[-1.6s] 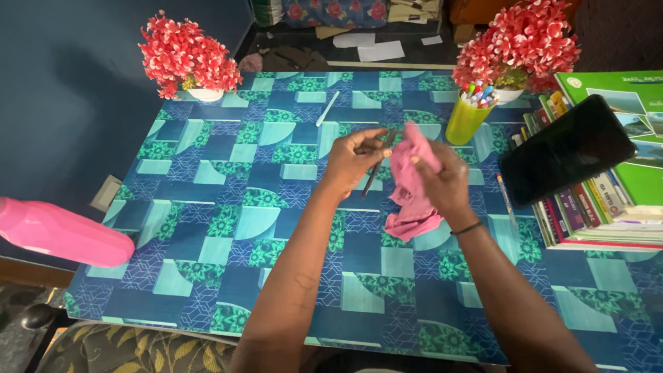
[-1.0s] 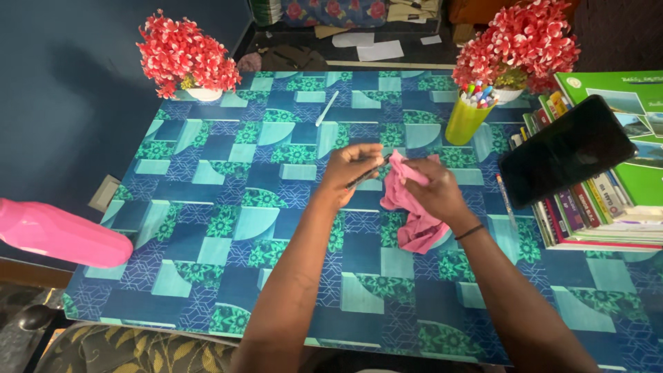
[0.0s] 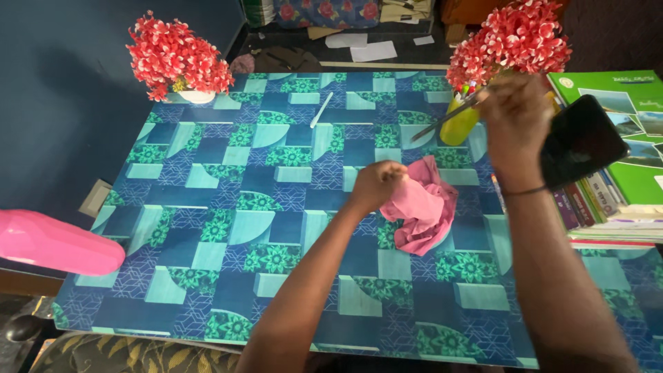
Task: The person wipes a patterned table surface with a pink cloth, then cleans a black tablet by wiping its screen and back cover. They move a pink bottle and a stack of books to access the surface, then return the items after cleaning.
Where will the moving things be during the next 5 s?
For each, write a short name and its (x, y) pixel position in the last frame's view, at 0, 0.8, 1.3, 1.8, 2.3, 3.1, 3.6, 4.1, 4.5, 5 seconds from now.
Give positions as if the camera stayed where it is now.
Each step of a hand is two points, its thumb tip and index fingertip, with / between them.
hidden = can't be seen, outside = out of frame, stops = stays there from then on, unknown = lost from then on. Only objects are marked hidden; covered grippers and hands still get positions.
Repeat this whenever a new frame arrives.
pink cloth: (423, 205) (426, 207) (428, 208) (427, 209) (423, 229) (414, 213) stops
black pen: (448, 117) (491, 76) (483, 93) (480, 94) hidden hidden hidden hidden hidden hidden
light blue pen: (321, 110) (321, 110) (321, 110) (321, 110) (321, 110) (318, 107) (320, 108) (339, 133) (345, 153) (340, 166)
left hand: (402, 174)/(403, 169) (409, 189)/(407, 189) (409, 188)/(408, 186) (410, 189)/(407, 187) (403, 191)/(402, 182) (316, 132)/(312, 126) (313, 125)/(309, 120) (320, 145)/(319, 140) (324, 153)/(322, 148) (318, 157)/(316, 148)
right hand: (484, 92)/(496, 89) (512, 53)/(515, 52) (496, 82)/(488, 81) (505, 88)/(490, 85) (390, 163)/(386, 159) (382, 173)/(379, 172) stops

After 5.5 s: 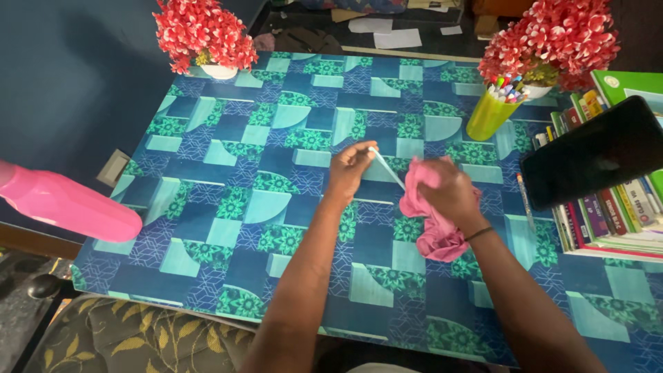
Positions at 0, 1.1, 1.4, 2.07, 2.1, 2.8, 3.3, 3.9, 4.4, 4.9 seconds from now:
pink cloth: (435, 212) (436, 210) (443, 217) (442, 219) (442, 219) (440, 209) (467, 215) stops
light blue pen: (386, 168) (373, 163) (384, 167) (380, 166) (379, 165) (377, 159) (377, 164) (402, 147) (557, 50) (543, 65)
left hand: (373, 154)/(375, 144) (348, 151)/(349, 142) (374, 157)/(376, 147) (371, 160)/(369, 148) (368, 159)/(366, 146) (373, 162)/(372, 150) (359, 155)/(355, 146) (370, 164)/(369, 151) (378, 164)/(380, 155) (377, 162)/(381, 155)
right hand: (420, 187)/(419, 165) (423, 168)/(417, 163) (400, 200)/(400, 179) (397, 199)/(400, 178) (398, 200)/(401, 179) (388, 185)/(384, 160) (396, 196)/(400, 168) (399, 151)/(406, 133) (586, 30)/(593, 9) (572, 53)/(568, 39)

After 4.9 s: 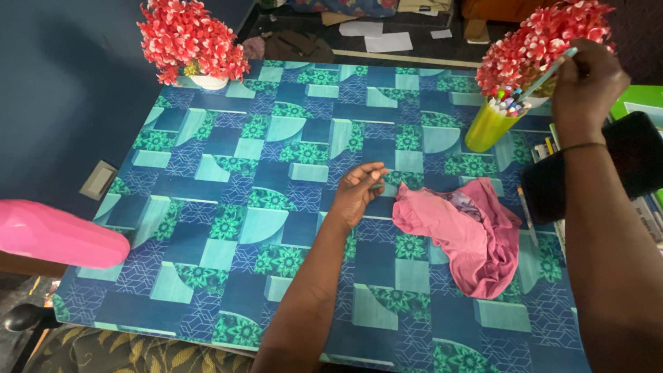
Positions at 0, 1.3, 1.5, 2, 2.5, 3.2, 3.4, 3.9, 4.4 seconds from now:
light blue pen: (545, 76) (522, 100) hidden hidden hidden hidden hidden hidden hidden
white pen with orange cap: (527, 216) (527, 216) (527, 216) (527, 216) (527, 216) (539, 208) (533, 213) (498, 210) (474, 206)
left hand: (377, 173)/(381, 166) (381, 175)/(384, 167) (381, 176)/(384, 167) (383, 177)/(386, 169) (411, 180)/(414, 174) (500, 222)/(504, 219) (500, 223)/(503, 220) (478, 186)/(481, 177) (448, 174)/(452, 169)
right hand: (573, 63)/(569, 49) (538, 90)/(531, 93) (534, 89)/(529, 93) (439, 210)/(432, 192) (518, 227)/(521, 223) (538, 243)/(539, 248) (537, 243)/(540, 244) (503, 241)/(511, 236) (494, 242)/(505, 228)

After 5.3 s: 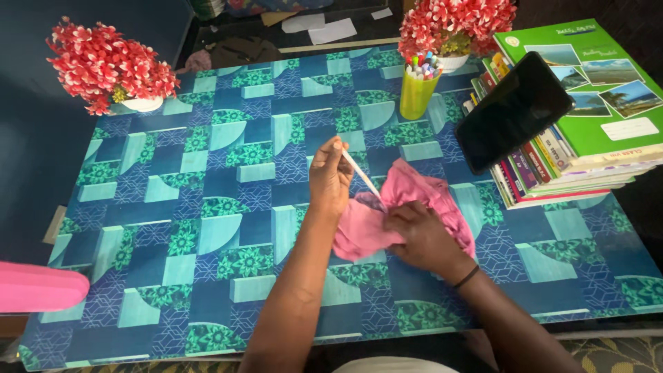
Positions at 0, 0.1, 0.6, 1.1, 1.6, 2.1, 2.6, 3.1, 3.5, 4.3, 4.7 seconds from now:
pink cloth: (404, 212) (403, 216) (420, 188) (390, 208) (396, 237) (410, 218) (409, 235) (400, 239) stops
white pen with orange cap: (362, 174) (353, 172) (363, 168) (375, 170) (377, 178) (365, 167) (385, 174) (380, 159) (394, 153) (452, 35) (447, 47)
left hand: (337, 145)/(338, 141) (332, 146)/(333, 141) (359, 151)/(362, 141) (377, 169)/(378, 160) (373, 161)/(377, 154) (350, 142)/(361, 129) (382, 151)/(393, 142) (361, 134)/(368, 124) (359, 139)/(363, 131) (393, 187)/(394, 182) (393, 188)/(394, 184)
right hand: (391, 245)/(386, 226) (398, 238)/(401, 232) (439, 170)/(437, 151) (392, 193)/(390, 153) (386, 208)/(389, 188) (421, 188)/(421, 179) (406, 209)/(400, 197) (414, 188)/(414, 169) (431, 170)/(429, 166) (477, 12)/(471, 4) (467, 27)/(460, 23)

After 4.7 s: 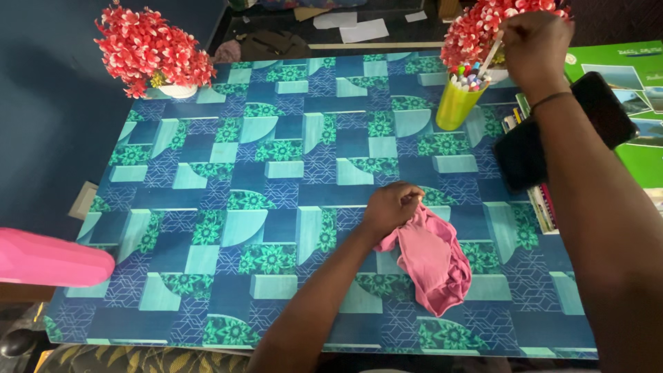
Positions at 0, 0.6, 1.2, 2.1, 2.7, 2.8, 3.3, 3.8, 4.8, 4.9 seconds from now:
pink cloth: (430, 256) (430, 256) (430, 256) (405, 241) (380, 158) (382, 146) (378, 101) (369, 81) (303, 178) (303, 189)
white pen with orange cap: (490, 56) (483, 69) hidden hidden hidden hidden hidden hidden hidden hidden
left hand: (419, 198)/(420, 193) (418, 199)/(420, 194) (417, 198)/(420, 193) (381, 186)/(381, 174) (353, 203)/(348, 185) (354, 203)/(349, 185) (353, 202)/(350, 182) (351, 201)/(348, 180) (354, 277)/(353, 250) (353, 291)/(352, 263)
right hand: (513, 36)/(506, 31) (494, 56)/(487, 65) (498, 56)/(489, 56) (388, 271)/(386, 232) (366, 172)/(367, 144) (367, 162)/(369, 133) (365, 116)/(367, 88) (355, 93)/(358, 73) (296, 198)/(287, 177) (297, 211)/(287, 189)

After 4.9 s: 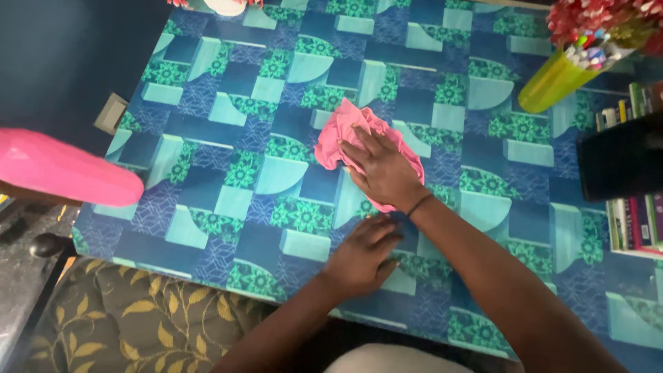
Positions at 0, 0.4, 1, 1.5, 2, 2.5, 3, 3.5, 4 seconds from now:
pink cloth: (365, 150) (361, 179) (358, 226) (456, 189) (485, 145) (467, 109) (463, 55) (440, 26) (373, 19)
left hand: (396, 265)/(400, 238) (381, 304)/(387, 279) (362, 326)/(365, 307) (362, 289)/(365, 275) (369, 268)/(372, 260) (373, 265)/(374, 260) (374, 260)/(373, 255) (370, 268)/(367, 265) (373, 264)/(372, 261)
right hand: (349, 171)/(341, 144) (347, 205)/(337, 178) (342, 258)/(331, 230) (435, 203)/(436, 185) (464, 154)/(467, 132) (448, 115)/(450, 96) (445, 56)/(448, 37) (425, 29)/(426, 8) (357, 28)/(355, 21)

